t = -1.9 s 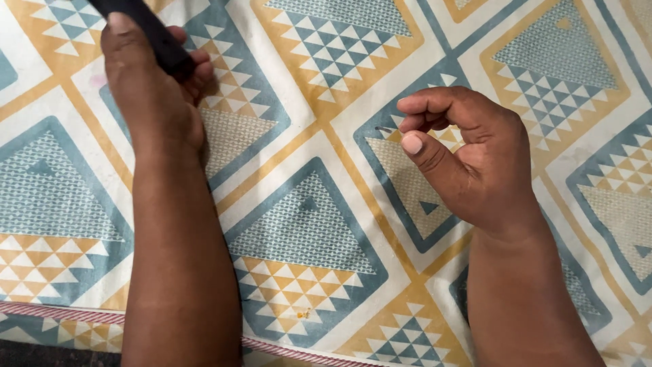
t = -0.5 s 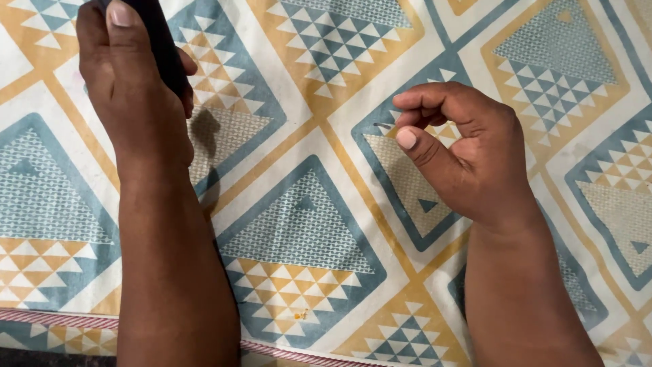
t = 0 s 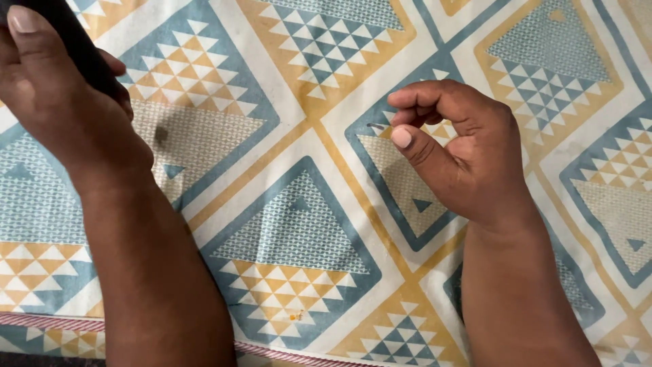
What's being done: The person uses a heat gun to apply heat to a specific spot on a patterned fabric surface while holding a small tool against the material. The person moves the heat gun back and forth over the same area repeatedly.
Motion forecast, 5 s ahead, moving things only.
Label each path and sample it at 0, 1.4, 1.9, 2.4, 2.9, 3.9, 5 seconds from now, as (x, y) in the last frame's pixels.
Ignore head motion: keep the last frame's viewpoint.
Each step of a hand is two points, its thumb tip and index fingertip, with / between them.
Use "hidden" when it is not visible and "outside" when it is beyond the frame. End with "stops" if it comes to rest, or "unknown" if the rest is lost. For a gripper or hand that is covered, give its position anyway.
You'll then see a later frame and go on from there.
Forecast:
black heat gun with silver rear grille: (73, 36) outside outside outside outside outside outside
left hand: (44, 50)/(76, 30) outside outside outside outside outside outside
right hand: (395, 130)/(399, 108) (359, 134)/(362, 110) (353, 140)/(356, 115) (352, 139)/(355, 114) (353, 136)/(355, 113) (350, 134)/(353, 114) (353, 130)/(355, 112)

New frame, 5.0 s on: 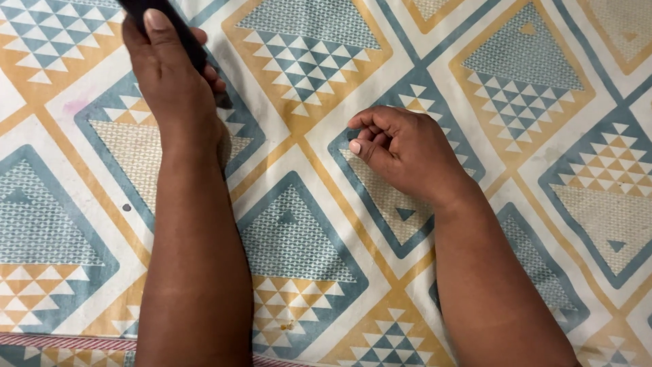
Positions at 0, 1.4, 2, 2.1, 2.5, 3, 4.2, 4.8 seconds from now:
black heat gun with silver rear grille: (173, 22) (222, 25) (221, 14) (224, 14) (218, 1) (202, 5) (251, 12) (295, 21)
left hand: (149, 24)/(162, 6) (202, 19)/(213, 5) (217, 21)/outside (222, 24)/(221, 1) (237, 23)/(223, 4) outside outside (277, 0)/outside

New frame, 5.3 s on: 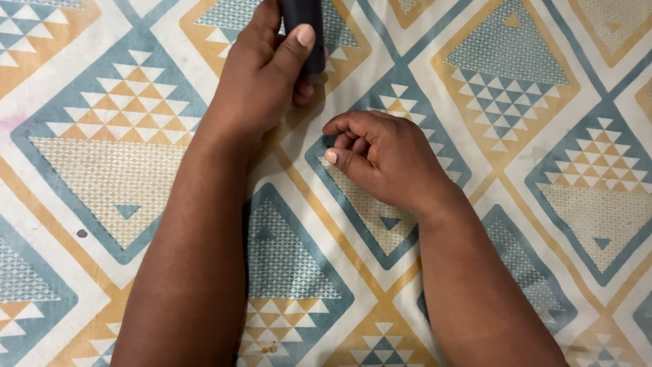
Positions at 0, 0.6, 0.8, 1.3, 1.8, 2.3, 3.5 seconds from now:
black heat gun with silver rear grille: (303, 16) (373, 26) (427, 30) (542, 9) outside outside outside
left hand: (309, 32)/(307, 0) (381, 64)/(340, 46) (385, 77)/(373, 67) (381, 104)/(379, 90) (432, 132)/(423, 110) (439, 142)/(427, 119) (425, 150)/(412, 129)
right hand: (328, 154)/(329, 134) (406, 75)/(378, 52) (395, 80)/(387, 53) (511, 44)/(491, 41) (507, 23)/(491, 20) outside (430, 13)/(428, 3)

